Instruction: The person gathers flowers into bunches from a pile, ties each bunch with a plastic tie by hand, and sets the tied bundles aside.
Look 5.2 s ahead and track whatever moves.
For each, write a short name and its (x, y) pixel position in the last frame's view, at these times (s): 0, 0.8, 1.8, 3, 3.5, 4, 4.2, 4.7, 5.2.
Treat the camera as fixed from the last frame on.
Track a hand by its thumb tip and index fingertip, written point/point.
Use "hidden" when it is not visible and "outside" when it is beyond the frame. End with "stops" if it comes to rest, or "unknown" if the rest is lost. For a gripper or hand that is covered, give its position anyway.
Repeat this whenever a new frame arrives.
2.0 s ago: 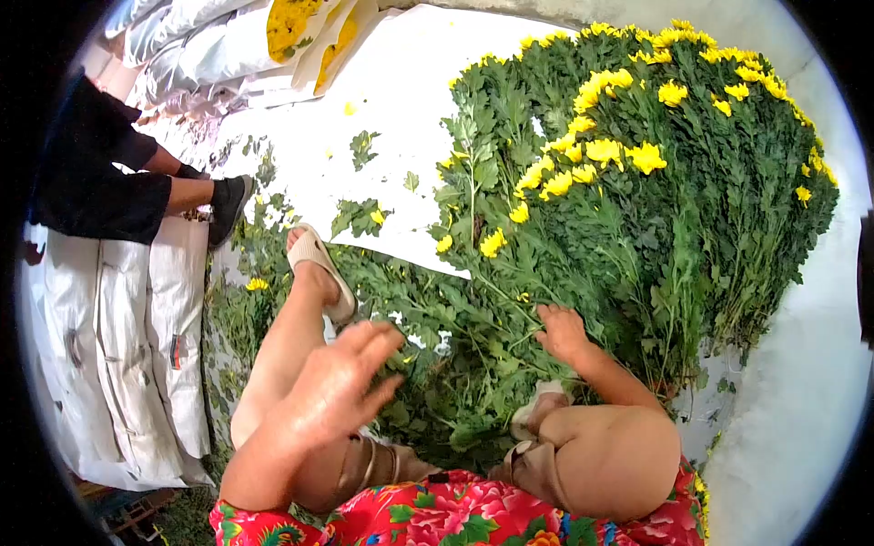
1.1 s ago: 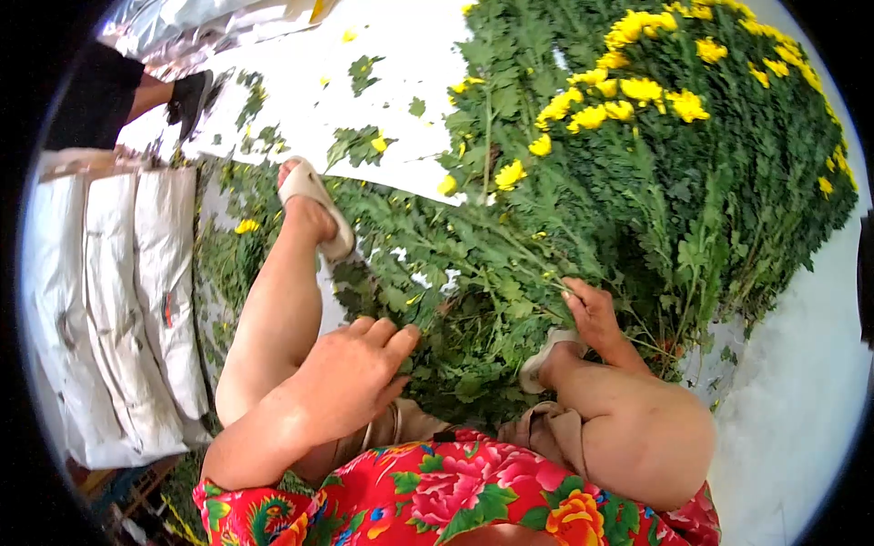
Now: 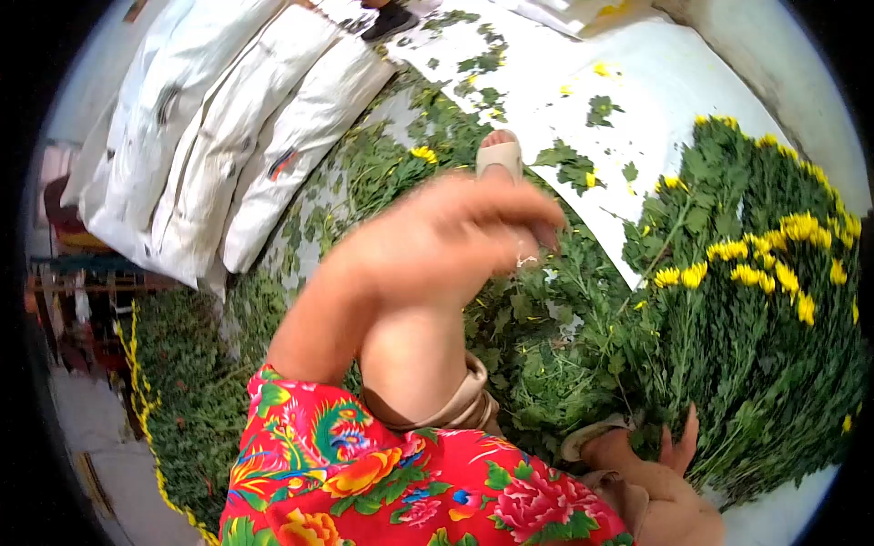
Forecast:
bunch of yellow chrysanthemums: hidden hidden hidden hidden (663, 335) (674, 333) (678, 338) (629, 344) (602, 356)
single yellow chrysanthemum stem: (389, 184) (413, 210) (683, 370) (674, 364) hidden hidden hidden hidden hidden
left hand: (516, 248)/(539, 226) (382, 245)/(378, 237) (684, 422)/(676, 410) (676, 366)/(672, 361) (683, 347)/(675, 344) (671, 348)/(672, 339) (655, 356)/(655, 359) (646, 354)/(646, 357) (612, 367)/(607, 372)
right hand: (667, 429)/(686, 406) (752, 495)/(772, 475) (685, 485)/(709, 468) (720, 412)/(742, 408) (659, 428)/(675, 411) (690, 413)/(703, 394) (684, 407)/(695, 389) (654, 402)/(679, 382) (640, 413)/(658, 390)

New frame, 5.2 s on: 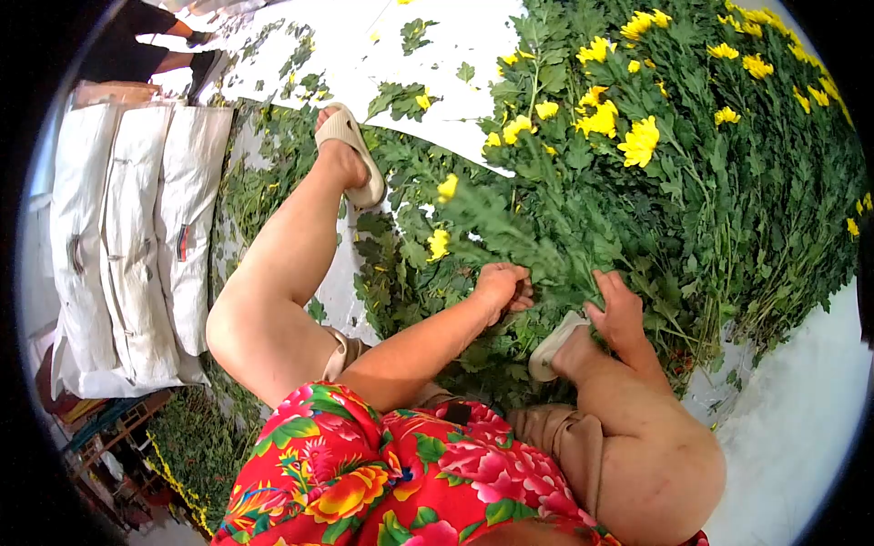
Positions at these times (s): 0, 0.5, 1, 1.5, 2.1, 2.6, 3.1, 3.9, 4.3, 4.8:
bunch of yellow chrysanthemums: (512, 266) (525, 236) (535, 221) (536, 246) (571, 242) (569, 196) (570, 217) (576, 190) (575, 191) (561, 224)
left hand: (529, 273)/(528, 280) (544, 231)/(550, 230) (544, 230)/(555, 212) (527, 214)/(553, 227) (571, 216)/(589, 223) (570, 183)/(592, 177) (577, 196)/(594, 190) (578, 186)/(598, 190) (568, 184)/(593, 183) (552, 200)/(574, 201)
right hand: (588, 309)/(597, 276) (599, 324)/(598, 309) (631, 276)/(634, 255) (612, 292)/(614, 270) (712, 239)/(718, 230) (656, 294)/(663, 279) (689, 232)/(708, 215) (682, 273)/(688, 243) (663, 279)/(670, 251) (709, 213)/(718, 204)

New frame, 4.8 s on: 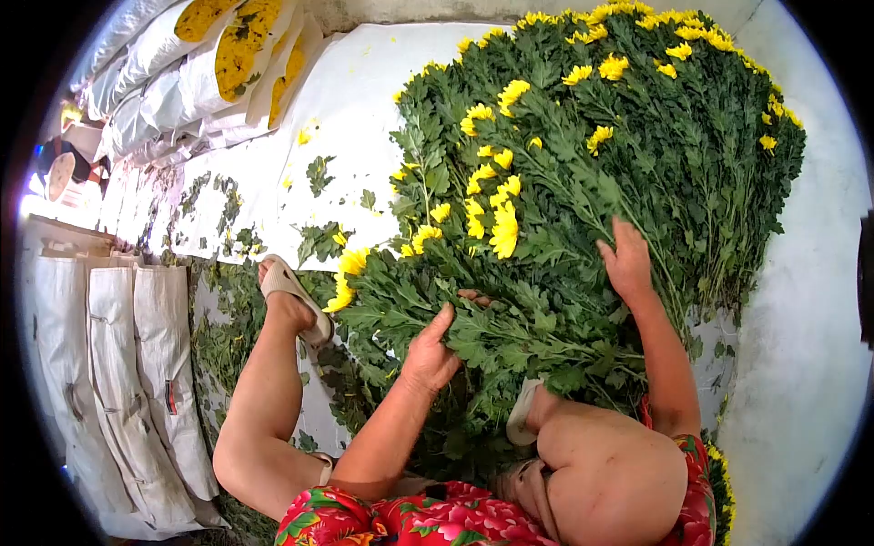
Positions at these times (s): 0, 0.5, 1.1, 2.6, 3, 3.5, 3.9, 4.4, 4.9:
bunch of yellow chrysanthemums: (464, 317) (454, 284) (459, 285) (464, 273) (462, 296) (458, 307) (462, 311) stops
left hand: (447, 302)/(471, 292) (456, 283)/(476, 272) (463, 284)/(485, 278) (472, 281)/(493, 273) (470, 297)/(483, 291) (457, 295)/(471, 290) (466, 301)/(477, 299) (457, 304)/(471, 299) (458, 304)/(472, 302)
right hand: (606, 238)/(613, 225) (591, 316)/(592, 300) (565, 338)/(564, 326) (592, 319)/(589, 303) (573, 346)/(564, 329) (631, 224)/(637, 212) (663, 201)/(674, 182) (640, 197)/(639, 187) (687, 139)/(688, 124)

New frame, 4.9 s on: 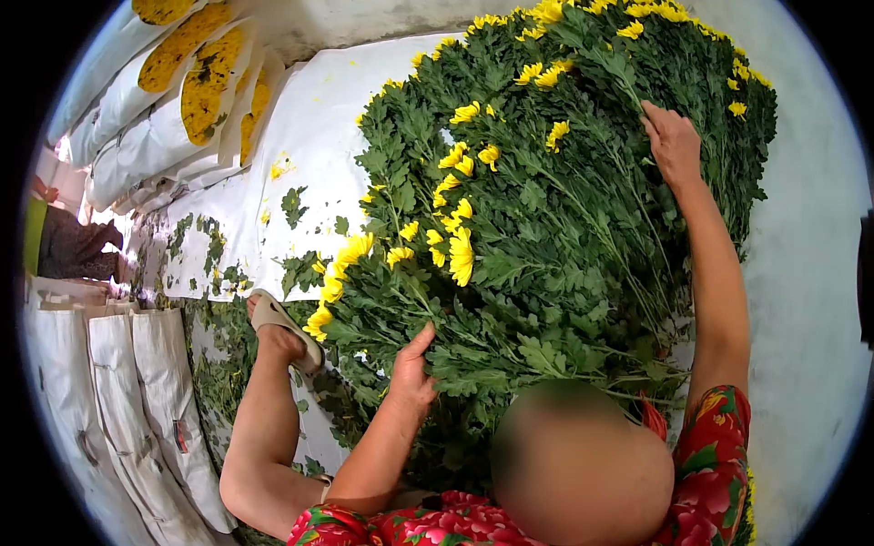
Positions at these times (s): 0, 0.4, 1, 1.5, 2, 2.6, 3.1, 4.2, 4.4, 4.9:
bunch of yellow chrysanthemums: (430, 332) (416, 326) (424, 316) (414, 330) (410, 399) (396, 372) (398, 395) (390, 363) (383, 361) (409, 354)
leafy yellow chrysanthemum stem: (601, 57) (593, 73) (403, 200) (400, 348) hidden hidden hidden hidden hidden hidden
left hand: (428, 321)/(444, 317) (405, 318)/(417, 319) (391, 309)/(433, 300) (422, 331)/(450, 322) (405, 392)/(424, 385) (394, 368)/(418, 358) (406, 381)/(421, 374) (406, 374)/(424, 362) (405, 360)/(417, 354) (399, 355)/(410, 344)
right hand: (645, 120)/(645, 104) (659, 124)/(646, 103) (545, 238)/(515, 209) (497, 370)/(467, 353) (505, 349)/(501, 317) (522, 346)/(492, 326) (495, 397)/(474, 381) (512, 375)/(461, 353) (497, 387)/(454, 365) (603, 208)/(614, 182)

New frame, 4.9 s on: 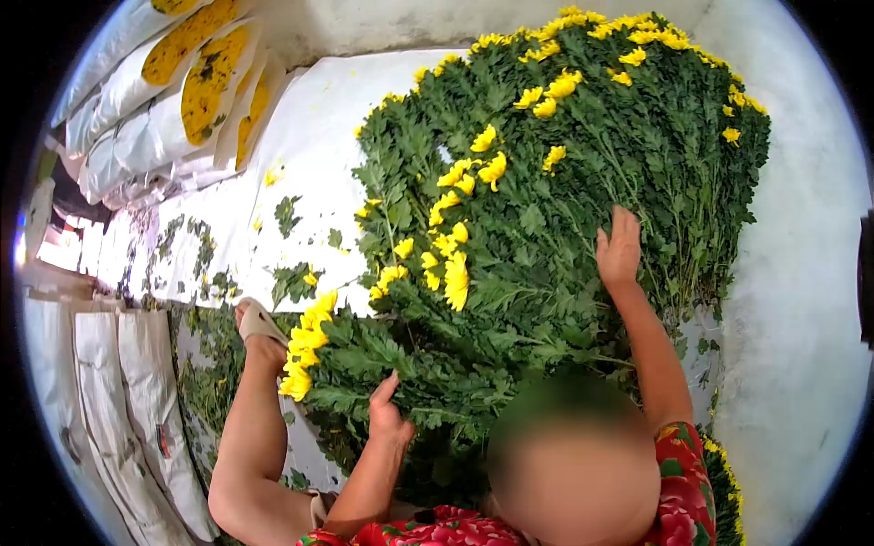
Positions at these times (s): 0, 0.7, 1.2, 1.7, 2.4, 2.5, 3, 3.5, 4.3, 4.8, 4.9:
bunch of yellow chrysanthemums: (403, 371) (404, 361) (387, 350) (379, 354) (398, 356) (398, 354) (397, 359) (386, 350) (286, 383) hidden hidden
left hand: (393, 372)/(404, 361) (400, 364)/(412, 354) (392, 352)/(414, 338) (384, 383)/(424, 345) (400, 353)/(412, 342) (400, 353)/(412, 342) (407, 353)/(421, 343) (419, 356)/(439, 345) (364, 414)/(407, 382) unknown
right hand: (598, 232)/(610, 207) (633, 215)/(642, 183) (534, 362)/(516, 324) (498, 401)/(462, 378) (601, 244)/(609, 223) (608, 243)/(613, 227) (606, 242)/(612, 217) (508, 318)/(499, 288) (388, 514)/(372, 449) outside/(437, 459) (557, 396)/(564, 363)

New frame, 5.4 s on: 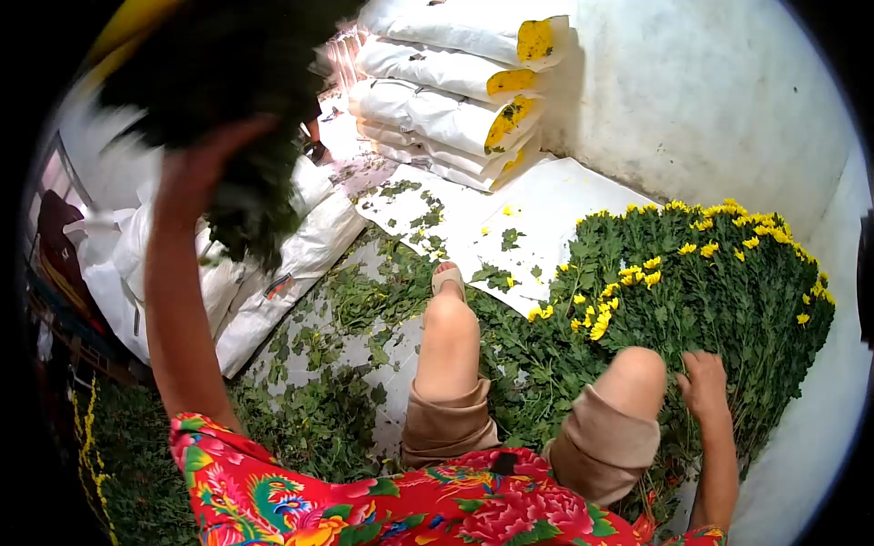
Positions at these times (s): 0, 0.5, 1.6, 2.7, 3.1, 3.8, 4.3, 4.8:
bunch of yellow chrysanthemums: (225, 109) (588, 363) (601, 388) (598, 381) (608, 384) (639, 351) (589, 347) (552, 380)
red plastic tie: hidden hidden hidden (604, 544) (610, 544) (589, 500) (554, 428) (538, 382)
left hand: (236, 142)/(246, 117) (526, 402)/(542, 372) (541, 400)/(550, 366) (542, 392)/(564, 345) (551, 397)/(572, 354) (510, 400)/(540, 398) (523, 382)/(510, 347) (533, 414)/(525, 383)
right hand: (681, 381)/(685, 358) (551, 397)/(521, 371) (626, 458)/(633, 445) (614, 543)/outside (606, 542)/outside (616, 441)/(617, 426) (561, 467)/(563, 459) (545, 370)/(550, 370)

